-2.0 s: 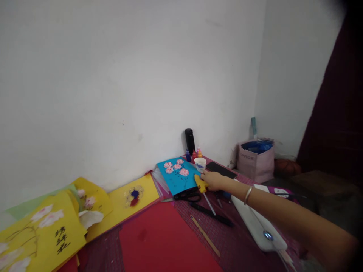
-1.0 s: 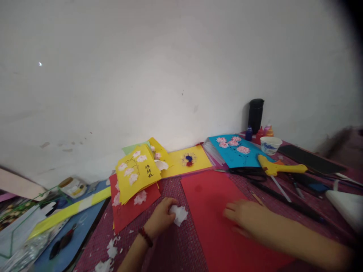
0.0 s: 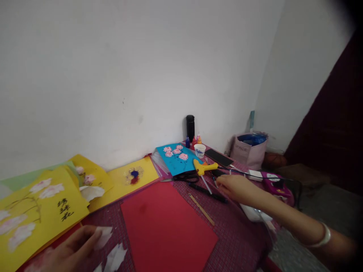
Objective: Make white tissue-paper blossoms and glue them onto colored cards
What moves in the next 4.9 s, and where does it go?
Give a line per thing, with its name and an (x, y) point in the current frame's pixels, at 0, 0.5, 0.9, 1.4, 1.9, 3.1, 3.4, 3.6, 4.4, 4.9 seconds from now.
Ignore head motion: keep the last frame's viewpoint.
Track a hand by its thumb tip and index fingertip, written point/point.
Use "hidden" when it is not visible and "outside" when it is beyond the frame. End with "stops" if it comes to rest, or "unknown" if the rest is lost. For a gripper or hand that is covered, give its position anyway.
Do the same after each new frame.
thin wooden craft stick: (201, 209) (198, 205) (202, 205) (152, 209) (130, 223) (136, 198) (139, 204) (140, 202) (146, 195) (147, 188)
small white tissue-paper piece: hidden (134, 230) (129, 234) (112, 253) (107, 266) (125, 209) (125, 209) (125, 209) (125, 215) (132, 207)
right hand: (221, 188)/(220, 192) (204, 212)/(196, 204) (205, 206)/(192, 203) (144, 221)/(148, 217) (122, 236)/(125, 229) (141, 201)/(133, 204) (140, 208)/(132, 211) (140, 207)/(131, 210) (139, 202)/(138, 205) (140, 193)/(140, 196)

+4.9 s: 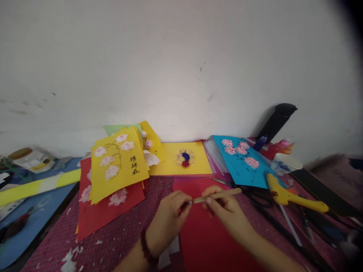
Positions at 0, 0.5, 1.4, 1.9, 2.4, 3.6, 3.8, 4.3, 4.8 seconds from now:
thin wooden craft stick: (215, 196) (201, 177) (196, 179) (195, 179) (200, 176) (201, 178) (203, 178) (205, 210) (207, 197)
small white tissue-paper piece: (190, 202) (193, 192) stops
small white tissue-paper piece: hidden hidden hidden hidden hidden (151, 235) (154, 234) (175, 222) (194, 209)
left hand: (191, 204)/(194, 207) (191, 191)/(193, 195) (189, 192)/(192, 195) (186, 193)/(189, 196) (185, 193)/(188, 196) (143, 239)/(153, 235) (148, 235)/(157, 234) (168, 222)/(173, 227) (188, 208)/(196, 207)
right hand: (206, 197)/(203, 199) (197, 183)/(196, 186) (194, 185)/(192, 188) (194, 186)/(192, 191) (198, 181)/(197, 185) (199, 182)/(198, 186) (199, 183)/(197, 186) (193, 209)/(191, 212) (195, 204)/(199, 202)

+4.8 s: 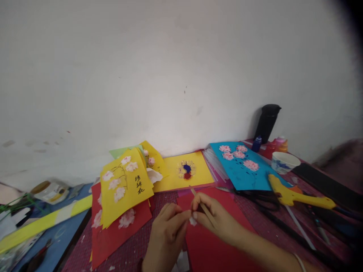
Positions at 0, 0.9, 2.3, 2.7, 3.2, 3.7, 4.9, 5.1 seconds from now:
thin wooden craft stick: (203, 207) (206, 206) (211, 208) (212, 207) (210, 197) (204, 198) (192, 193) (192, 193)
small white tissue-paper piece: (193, 220) (194, 209) (185, 208) (186, 208) (191, 208) (193, 216) hidden hidden
left hand: (188, 220)/(195, 218) (195, 223)/(189, 212) (188, 210)/(186, 208) (179, 204)/(183, 207) (191, 215)/(188, 212) (194, 218)/(193, 220) (194, 206)/(197, 212) (193, 206)/(195, 211)
right hand: (193, 214)/(197, 212) (200, 214)/(197, 210) (200, 207)/(193, 213) (202, 206)/(194, 213) (196, 207)/(194, 213) (203, 198)/(205, 197) (194, 197)/(193, 202) (193, 197)/(193, 202)

